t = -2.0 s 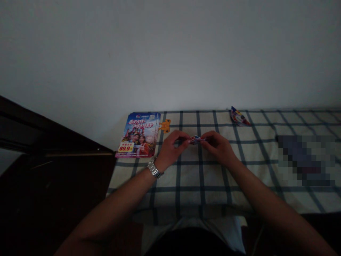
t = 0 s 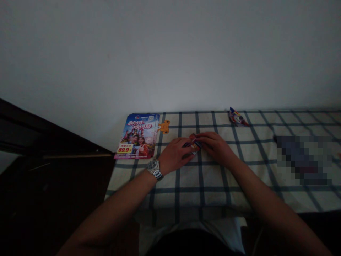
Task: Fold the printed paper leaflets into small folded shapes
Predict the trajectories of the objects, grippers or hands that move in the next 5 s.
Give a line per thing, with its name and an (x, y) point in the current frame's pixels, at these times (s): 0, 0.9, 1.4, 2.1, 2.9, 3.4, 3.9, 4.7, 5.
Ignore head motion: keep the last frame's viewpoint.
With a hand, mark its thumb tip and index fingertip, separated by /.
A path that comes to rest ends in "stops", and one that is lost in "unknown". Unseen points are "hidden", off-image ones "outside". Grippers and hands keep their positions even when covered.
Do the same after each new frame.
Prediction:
left hand: (193, 156)/(198, 150) (183, 148)/(190, 146) (184, 150)/(193, 143) (184, 147)/(191, 139) (186, 148)/(192, 142) (191, 154)/(194, 144) (192, 154)/(194, 143) (191, 149)/(194, 146) (190, 151)/(192, 145)
right hand: (202, 144)/(195, 141) (202, 145)/(196, 142) (200, 147)/(194, 141) (200, 147)/(195, 145) (200, 149)/(193, 146) (199, 149)/(193, 146) (196, 149)/(193, 147) (198, 149)/(194, 148) (199, 149)/(196, 149)

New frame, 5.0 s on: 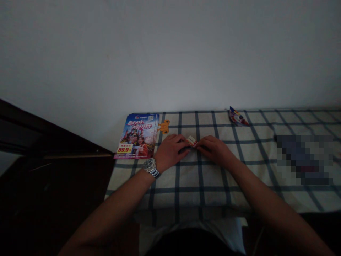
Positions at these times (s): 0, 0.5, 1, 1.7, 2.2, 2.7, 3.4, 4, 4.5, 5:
left hand: (190, 150)/(192, 145) (189, 151)/(188, 147) (188, 148)/(186, 147) (187, 146)/(185, 146) (187, 146)/(187, 143) (188, 147)/(190, 142) (190, 149)/(190, 143) (190, 149)/(191, 144) (189, 143)/(190, 141) (190, 144)/(192, 142)
right hand: (199, 148)/(196, 148) (199, 148)/(197, 149) (199, 147)/(196, 148) (198, 145)/(195, 145) (197, 144)/(193, 141) (195, 145)/(192, 142) (194, 148)/(192, 139) (194, 149)/(194, 141) (196, 146)/(198, 137) (197, 145)/(197, 145)

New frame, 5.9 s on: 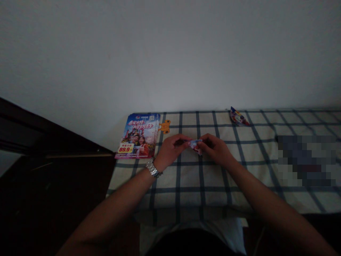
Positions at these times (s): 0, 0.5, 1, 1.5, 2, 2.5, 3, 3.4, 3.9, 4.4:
left hand: (191, 143)/(192, 141) (190, 143)/(191, 142) (189, 141)/(188, 140) (189, 140)/(187, 141) (189, 140)/(187, 138) (189, 139)/(186, 141) (188, 139)/(186, 142) (187, 138)/(187, 142) (190, 143)/(190, 140) (191, 143)/(188, 144)

